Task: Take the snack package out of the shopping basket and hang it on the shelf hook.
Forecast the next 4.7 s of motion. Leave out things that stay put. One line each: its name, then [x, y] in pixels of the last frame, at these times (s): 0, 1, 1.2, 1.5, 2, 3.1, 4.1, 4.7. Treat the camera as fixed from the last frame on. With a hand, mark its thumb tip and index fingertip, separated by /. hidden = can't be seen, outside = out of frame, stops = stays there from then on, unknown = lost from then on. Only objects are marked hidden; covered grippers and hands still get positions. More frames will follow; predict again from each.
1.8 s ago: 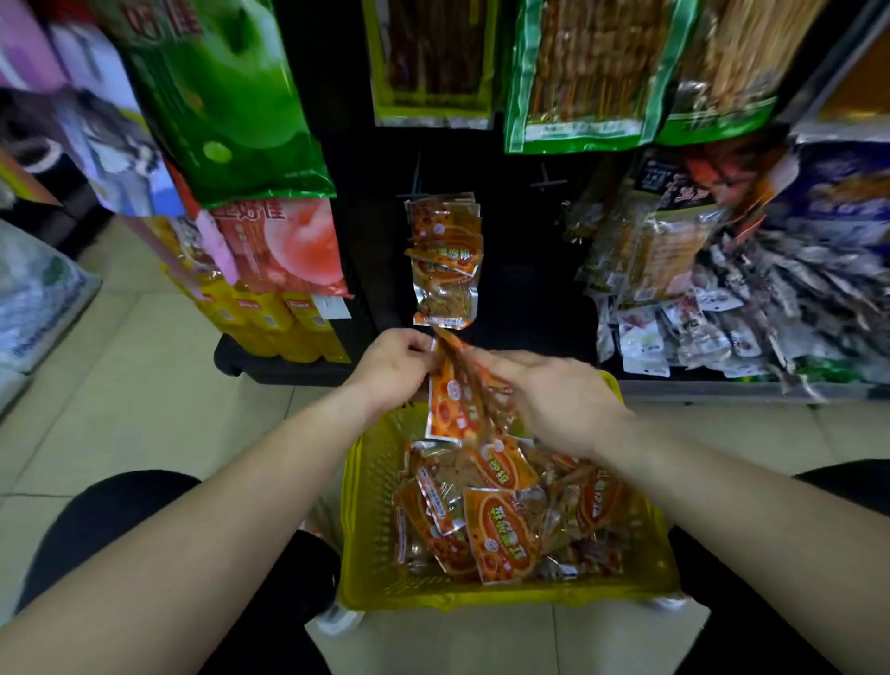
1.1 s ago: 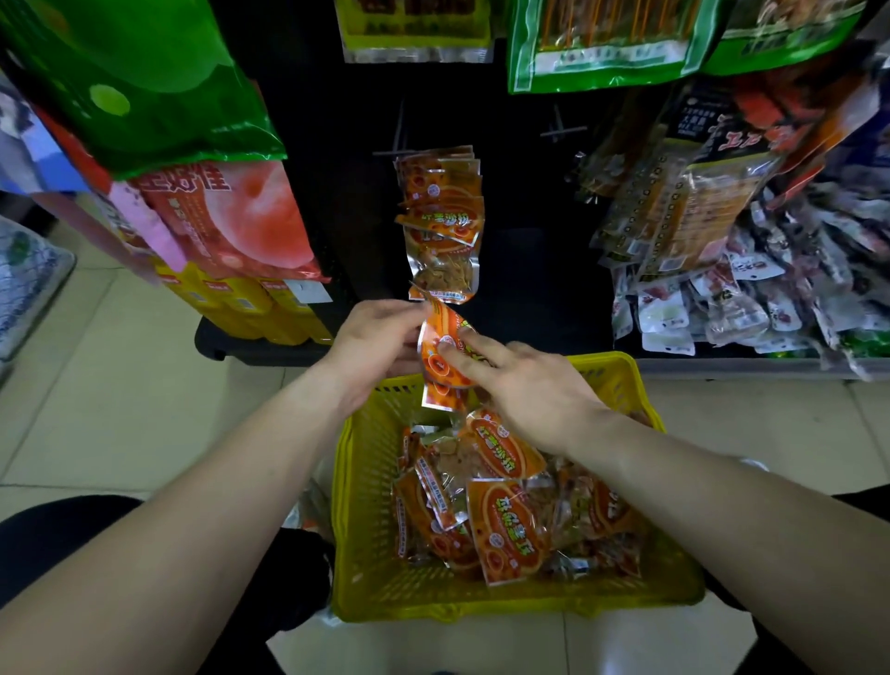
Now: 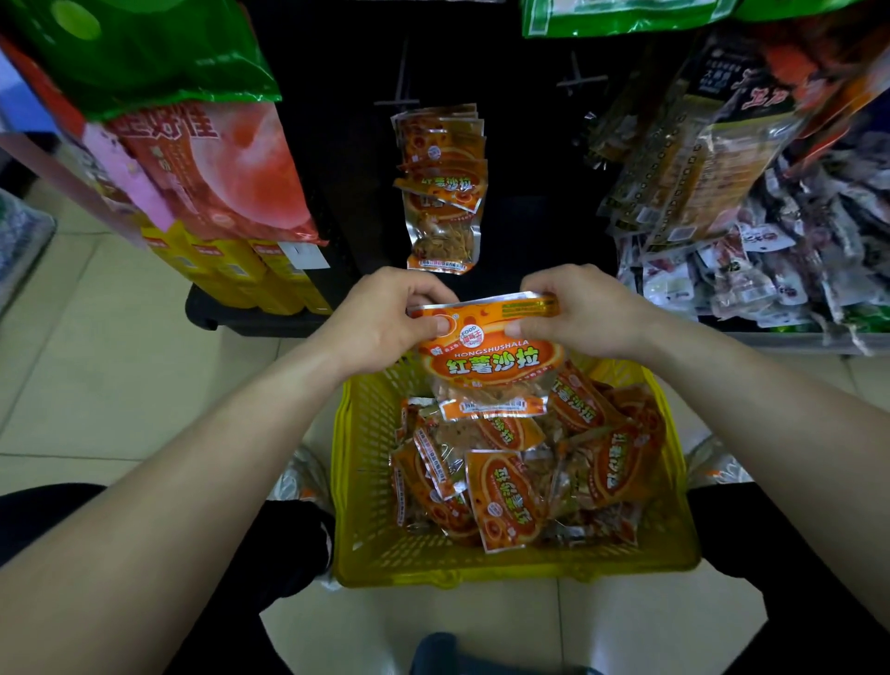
orange snack packets: [487, 355] [463, 369] [465, 334] [463, 243] [420, 236] [421, 220] [433, 241] [433, 241]
orange snack packets: [573, 402] [573, 402] [573, 402] [573, 402] [573, 402] [573, 402] [559, 392] [558, 396]
left hand: [454, 323]/[461, 309] [461, 322]/[477, 313] [439, 304]/[442, 274] [414, 294]/[410, 267] [454, 293]/[450, 273] [444, 296]/[431, 258] [472, 420]/[440, 387] [485, 405]/[475, 409]
right hand: [501, 323]/[536, 324] [483, 341]/[499, 341] [495, 293]/[497, 291] [504, 208]/[501, 201] [450, 234]/[452, 233] [475, 224]/[485, 186] [568, 405]/[584, 371] [578, 373]/[575, 370]

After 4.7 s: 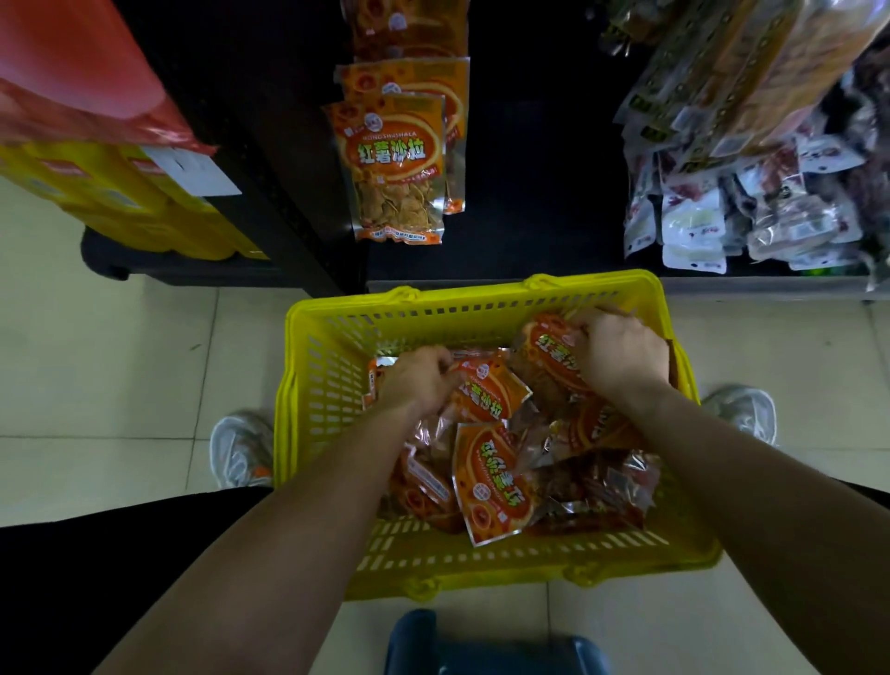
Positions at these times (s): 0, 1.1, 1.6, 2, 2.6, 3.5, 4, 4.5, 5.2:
orange snack packets: [552, 356] [586, 456] [573, 403] [523, 364] [500, 376] [507, 445] [441, 135] [358, 168] [351, 173]
left hand: [467, 372]/[455, 376] [372, 256]/[398, 248] [517, 250]/[488, 226] [453, 200]/[448, 171] [422, 180]/[430, 174] [449, 203]/[464, 198] [328, 282]/[322, 261] [407, 254]/[401, 218] [400, 255]/[397, 207]
right hand: [581, 332]/[576, 328] [540, 295]/[542, 286] [523, 201]/[555, 196] [545, 196]/[570, 167] [563, 234]/[572, 185] [507, 249]/[529, 263] [465, 80]/[467, 66] [380, 151]/[374, 132] [475, 172]/[494, 95]

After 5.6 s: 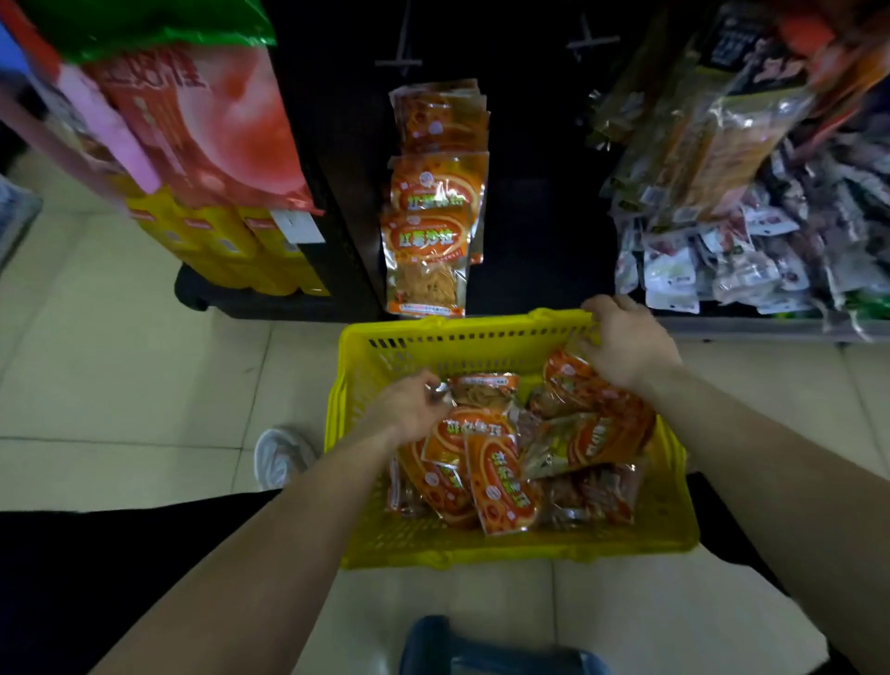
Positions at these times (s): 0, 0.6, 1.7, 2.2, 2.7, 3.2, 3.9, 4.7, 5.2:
orange snack packets: [584, 440] [584, 440] [577, 318] [541, 276] [448, 313] [437, 327] [455, 342] [472, 321] [469, 315]
left hand: [452, 404]/[440, 386] [483, 467]/[461, 443] [416, 277]/[419, 291] [413, 243]/[421, 258] [436, 233]/[428, 232] [438, 278]/[437, 244] [464, 295]/[481, 257] [442, 278]/[446, 254] [444, 273]/[455, 248]
right hand: [576, 339]/[588, 306] [655, 395]/[651, 365] [601, 243]/[588, 242] [560, 225]/[549, 252] [463, 316]/[440, 283] [448, 310]/[447, 274] [482, 282]/[475, 271] [498, 257]/[509, 263] [501, 259]/[522, 272]

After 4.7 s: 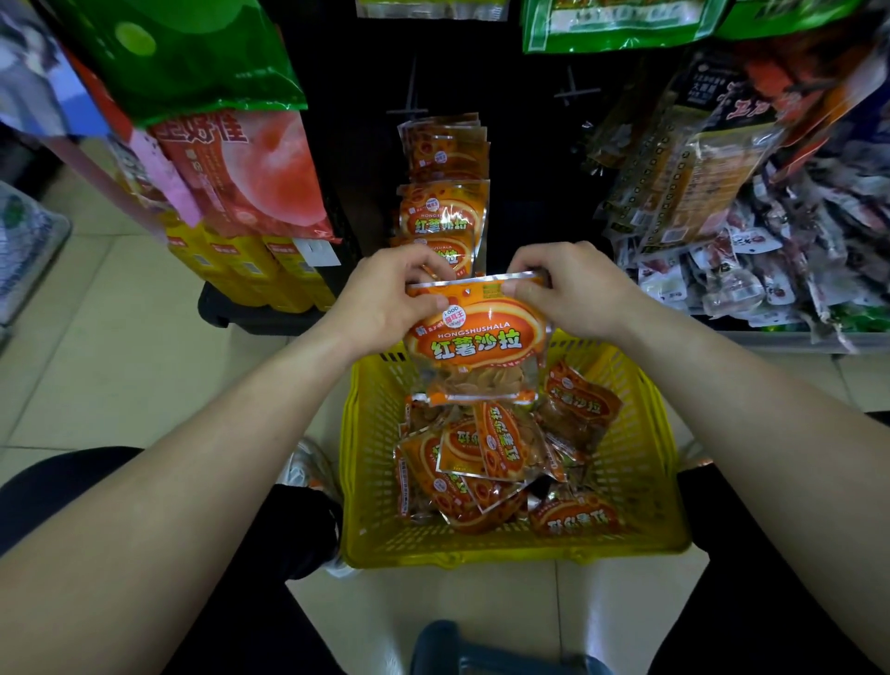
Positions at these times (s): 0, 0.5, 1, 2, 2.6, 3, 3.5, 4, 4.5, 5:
orange snack packets: [477, 340] [475, 334] [465, 347] [454, 272] [436, 254] [434, 272] [431, 269] [427, 286] [428, 275] [429, 257]
left hand: [450, 301]/[454, 281] [452, 297]/[461, 275] [460, 312]/[465, 294] [417, 315]/[423, 314] [445, 298]/[454, 290] [435, 310]/[441, 306] [437, 310]/[437, 293] [423, 319]/[422, 290] [433, 308]/[425, 276] [432, 293]/[429, 266]
right hand: [500, 283]/[509, 288] [503, 285]/[522, 296] [475, 325]/[483, 315] [462, 240]/[459, 222] [445, 224]/[440, 210] [442, 248]/[441, 232] [451, 253]/[456, 208] [484, 275]/[493, 227] [461, 313]/[450, 299] [445, 311]/[434, 280]

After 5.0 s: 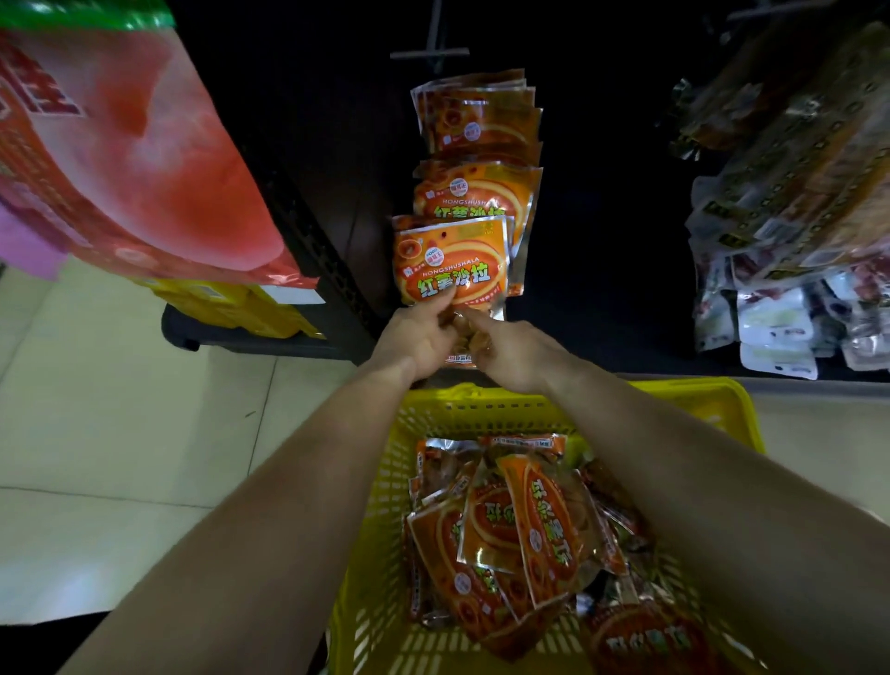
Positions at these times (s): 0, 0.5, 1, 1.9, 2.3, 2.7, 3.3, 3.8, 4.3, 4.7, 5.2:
orange snack packets: [452, 278] [459, 357] [492, 383] stops
orange snack packets: [615, 508] [615, 508] [615, 508] [637, 498] outside [678, 648] [622, 579] [649, 545] [615, 517] [610, 513] [596, 455]
left hand: [455, 323]/[451, 285] [453, 371]/[449, 321] [525, 521]/[493, 495] [475, 458]/[487, 453] [507, 500]/[519, 486] [585, 496]/[613, 473] [543, 417]/[570, 415] [609, 476]/[632, 467] [547, 403]/[583, 395] [533, 377]/[567, 346] [517, 359]/[548, 335]
right hand: [473, 351]/[458, 306] [510, 369]/[503, 324] [564, 528]/[553, 503] [661, 483]/[640, 454] [737, 549]/[681, 544] [688, 498]/[639, 420] [634, 482]/[579, 382] [647, 449]/[673, 449] [654, 425]/[681, 418] [661, 402]/[682, 402] [678, 377]/[671, 388]

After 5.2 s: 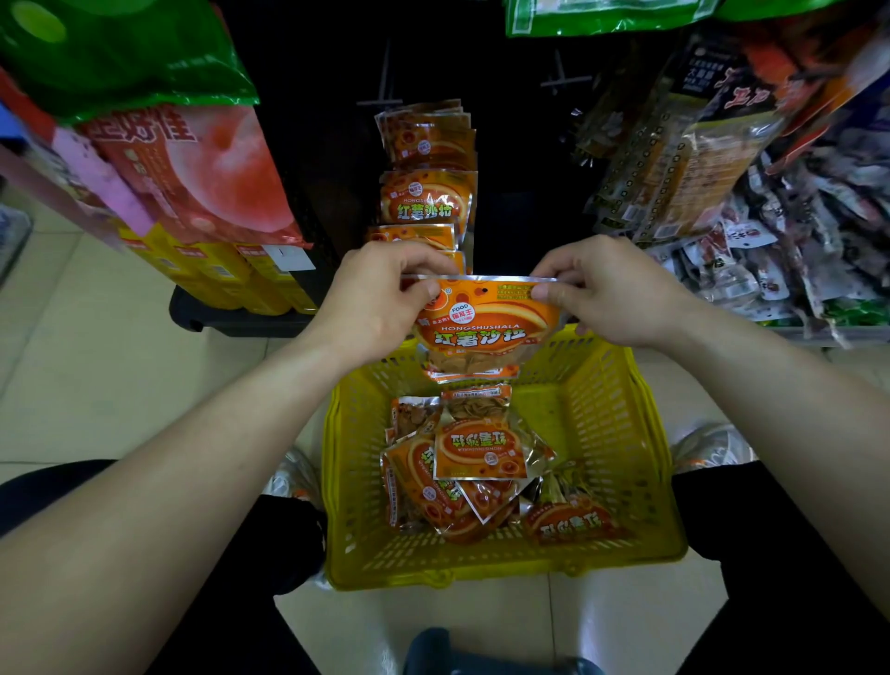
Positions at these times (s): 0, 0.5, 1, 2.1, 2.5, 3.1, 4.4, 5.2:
orange snack packets: [483, 328] [482, 348] [494, 338] [510, 171] [515, 159] [507, 156] [509, 176] [509, 176]
orange snack packet: [478, 436] [478, 436] [478, 436] [478, 436] [478, 436] [478, 436] [478, 435] [537, 388]
left hand: [438, 279]/[455, 264] [447, 288]/[468, 275] [478, 275]/[489, 246] [522, 224]/[514, 182] [522, 219]/[516, 179] [521, 215]/[510, 175] [453, 470]/[438, 423] [420, 432]/[410, 413]
right hand: [532, 287]/[529, 294] [532, 300]/[521, 301] [504, 287]/[505, 281] [529, 152]/[521, 141] [529, 140]/[529, 127] [532, 112]/[531, 93] [513, 456]/[513, 423] [548, 392]/[532, 373]

